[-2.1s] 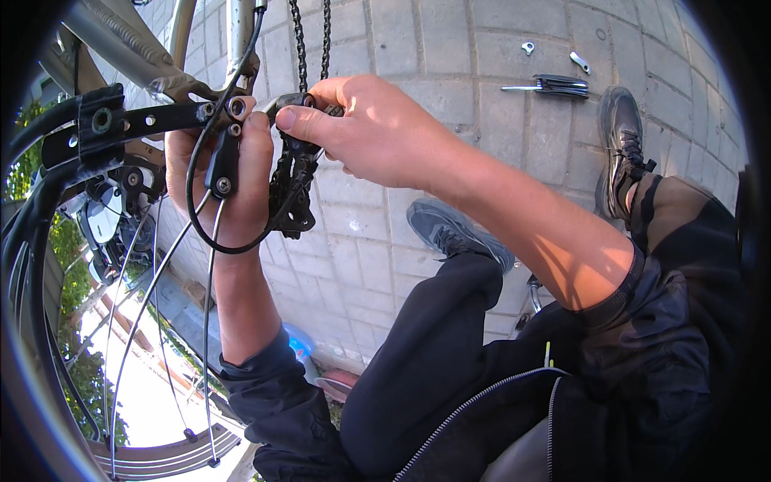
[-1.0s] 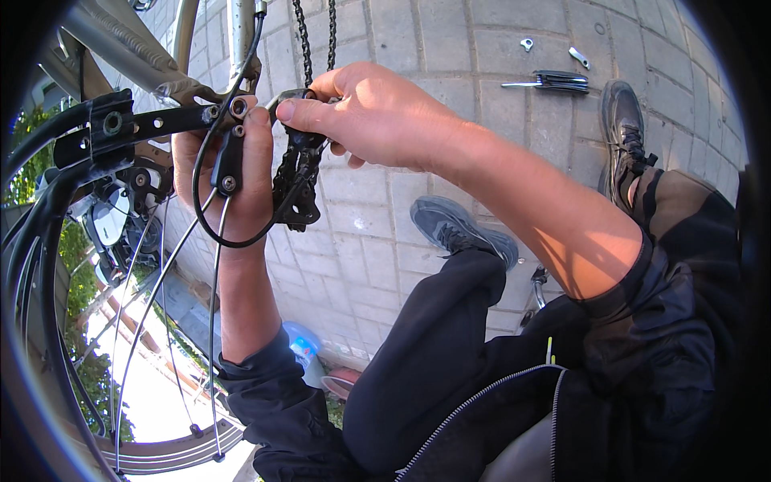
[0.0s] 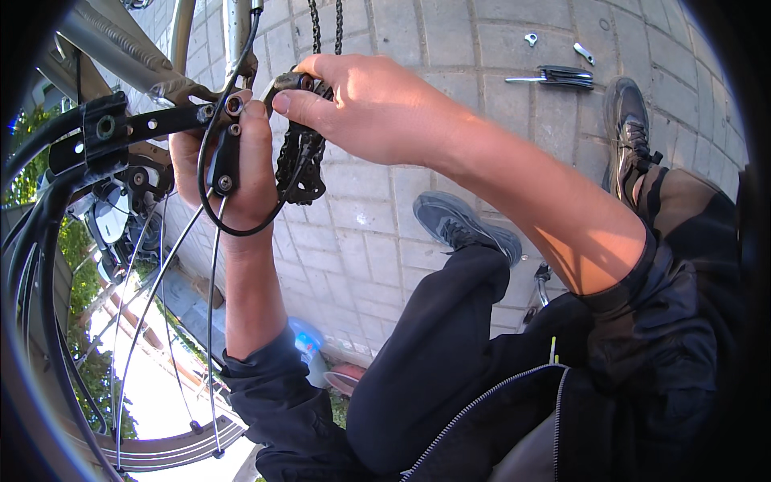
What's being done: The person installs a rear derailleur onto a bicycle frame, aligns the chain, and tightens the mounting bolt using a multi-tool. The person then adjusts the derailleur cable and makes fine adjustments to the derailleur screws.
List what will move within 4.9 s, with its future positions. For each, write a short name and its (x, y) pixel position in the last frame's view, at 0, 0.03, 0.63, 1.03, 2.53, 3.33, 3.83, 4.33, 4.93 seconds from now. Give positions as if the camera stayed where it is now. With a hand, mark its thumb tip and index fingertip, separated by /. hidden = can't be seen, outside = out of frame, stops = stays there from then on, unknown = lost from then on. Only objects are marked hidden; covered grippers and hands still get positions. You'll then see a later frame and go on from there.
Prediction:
black rear derailleur with silver hanger: (301, 135) (301, 135) (303, 144) (301, 128) (289, 173) (287, 174) (289, 170) (285, 171) (301, 131)
left hand: (254, 103)/(227, 100) (255, 102)/(228, 99) (253, 98)/(228, 102) (248, 100)/(219, 99) (261, 137)/(221, 118) (257, 146)/(219, 119) (262, 154)/(214, 116) (259, 159)/(207, 120) (261, 166)/(210, 119)
right hand: (280, 102)/(312, 101) (279, 102)/(312, 99) (282, 101)/(316, 96) (280, 100)/(317, 96) (268, 123)/(309, 152) (270, 127)/(316, 154) (274, 124)/(316, 148) (266, 140)/(309, 143) (297, 153)/(320, 118)

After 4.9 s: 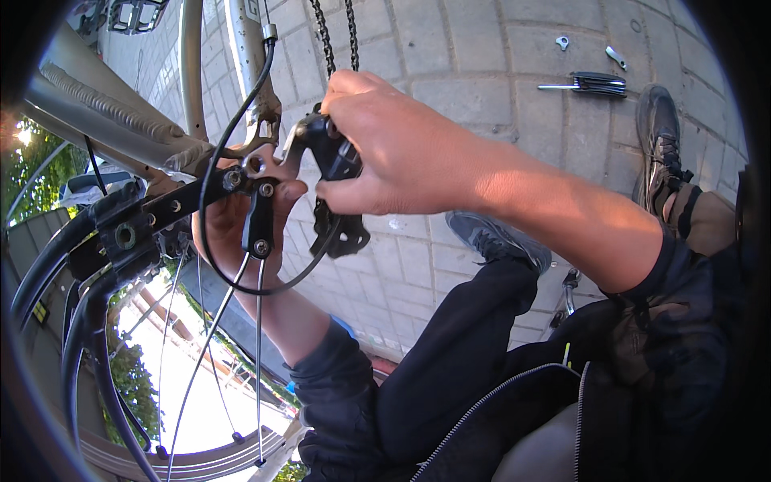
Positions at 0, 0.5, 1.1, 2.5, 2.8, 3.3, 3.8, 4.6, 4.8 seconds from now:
left hand: (295, 201)/(236, 158) (306, 186)/(250, 161) (305, 188)/(243, 159) (312, 179)/(260, 153) (302, 174)/(254, 145) (302, 175)/(252, 149) (298, 192)/(246, 165) (293, 189)/(240, 170) (285, 184)/(237, 172)
right hand: (331, 189)/(352, 146) (333, 206)/(358, 173) (330, 206)/(355, 170) (325, 197)/(349, 158) (324, 181)/(357, 138) (332, 182)/(360, 139) (333, 199)/(358, 168) stops

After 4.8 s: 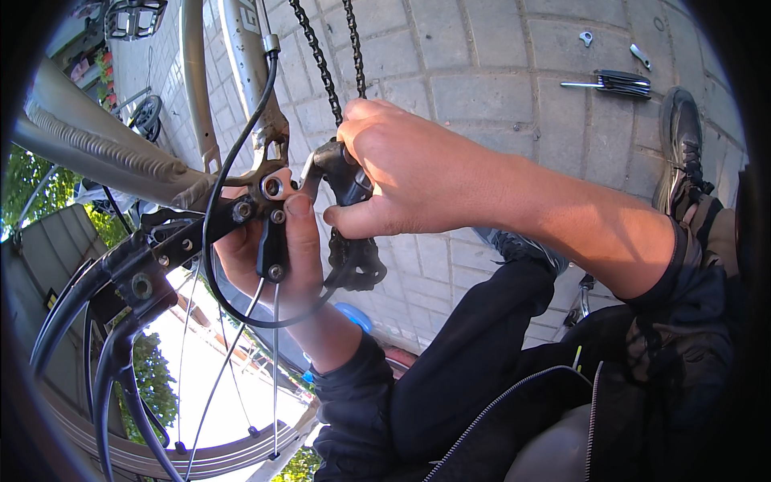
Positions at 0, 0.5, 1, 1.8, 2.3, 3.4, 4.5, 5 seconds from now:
black rear derailleur with silver hanger: (345, 184) (345, 193) (342, 194) (344, 194) (343, 196) (343, 203) (349, 203) (353, 201)
left hand: (300, 199)/(249, 188) (313, 219)/(253, 190) (318, 217)/(248, 184) (316, 213)/(248, 181) (312, 217)/(244, 183) (302, 221)/(230, 191) (312, 211)/(244, 184) (305, 211)/(251, 179)
right hand: (348, 214)/(379, 177) (346, 225)/(376, 188) (340, 224)/(372, 192) (341, 225)/(370, 190) (341, 226)/(370, 191) (358, 222)/(375, 181) (348, 234)/(383, 187) (353, 237)/(387, 190)

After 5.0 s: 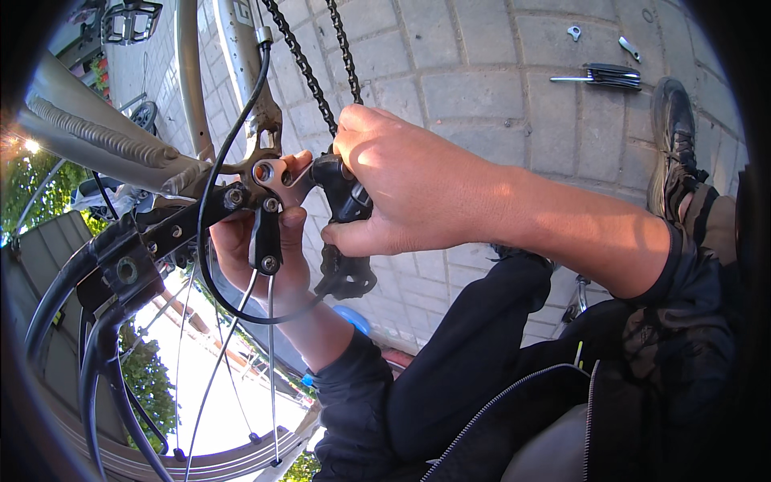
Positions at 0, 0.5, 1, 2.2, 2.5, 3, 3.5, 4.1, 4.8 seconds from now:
black rear derailleur with silver hanger: (342, 196) (346, 194) (351, 190) (368, 183) (369, 184) (408, 180) (428, 181) (417, 188) (361, 186)
left hand: (294, 205)/(243, 177) (283, 203)/(247, 187) (316, 233)/(255, 173) (318, 232)/(255, 163) (325, 241)/(257, 165) (399, 255)/(340, 172) (444, 218)/(390, 140) (392, 190)/(391, 153) (310, 215)/(303, 145)
right hand: (343, 232)/(376, 186) (347, 230)/(377, 181) (350, 211)/(376, 174) (366, 208)/(397, 165) (365, 209)/(395, 166) (413, 205)/(415, 168) (440, 218)/(410, 157) (435, 200)/(403, 149) (380, 185)/(349, 143)

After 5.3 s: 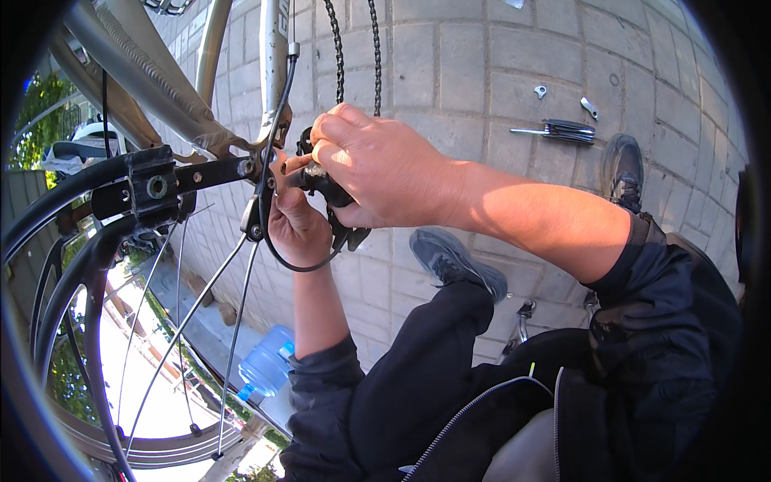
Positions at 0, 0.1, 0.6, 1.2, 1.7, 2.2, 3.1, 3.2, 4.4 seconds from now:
black rear derailleur with silver hanger: (331, 190) (329, 189) (323, 189) (314, 191) (312, 191) (310, 191) (319, 189) stops
left hand: (286, 204)/(285, 149) (280, 204)/(281, 154) (281, 198)/(284, 157) (276, 195)/(277, 165) (260, 206)/(273, 169) (256, 202)/(269, 170) (277, 192)/(269, 158) (278, 191)/(271, 156) (248, 205)/(267, 173)
right hand: (344, 199)/(328, 159) (342, 201)/(327, 160) (339, 199)/(326, 161) (335, 195)/(330, 160) (331, 196)/(324, 156) (333, 195)/(323, 151) (335, 184)/(326, 150) (336, 185)/(326, 149) (418, 159)/(439, 115)

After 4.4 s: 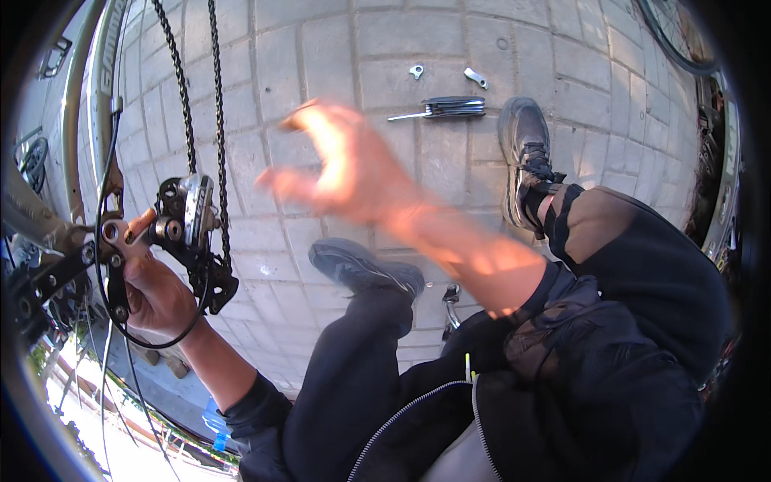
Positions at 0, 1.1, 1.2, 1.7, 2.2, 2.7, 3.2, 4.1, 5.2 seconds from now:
black rear derailleur with silver hanger: (190, 235) (187, 232) (186, 235) (202, 281) (203, 283) (201, 284) (192, 232) (191, 234) (196, 245)
folding hex multi-tool: (453, 108) (453, 108) (453, 108) (453, 108) (453, 108) (453, 108) (453, 108) (189, 260) (152, 293)
small silver mounting bolt: hidden (276, 146) (202, 166) (123, 209) (125, 214) (124, 213) (122, 220) (122, 220) hidden
left hand: (124, 270)/(136, 230) (141, 254)/(135, 216) (142, 254)/(132, 214) (143, 246)/(126, 217) (146, 244)/(126, 213) (145, 243)/(127, 214) (137, 252)/(129, 212) (146, 239)/(145, 211) (152, 231)/(160, 201)
right hand: (274, 180)/(296, 123) (279, 153)/(282, 147) (211, 170)/(215, 160) (142, 224)/(122, 215) (157, 234)/(128, 222) (157, 228)/(127, 215) (376, 93)/(372, 58) (286, 241)/(205, 190) (212, 204)/(207, 197)

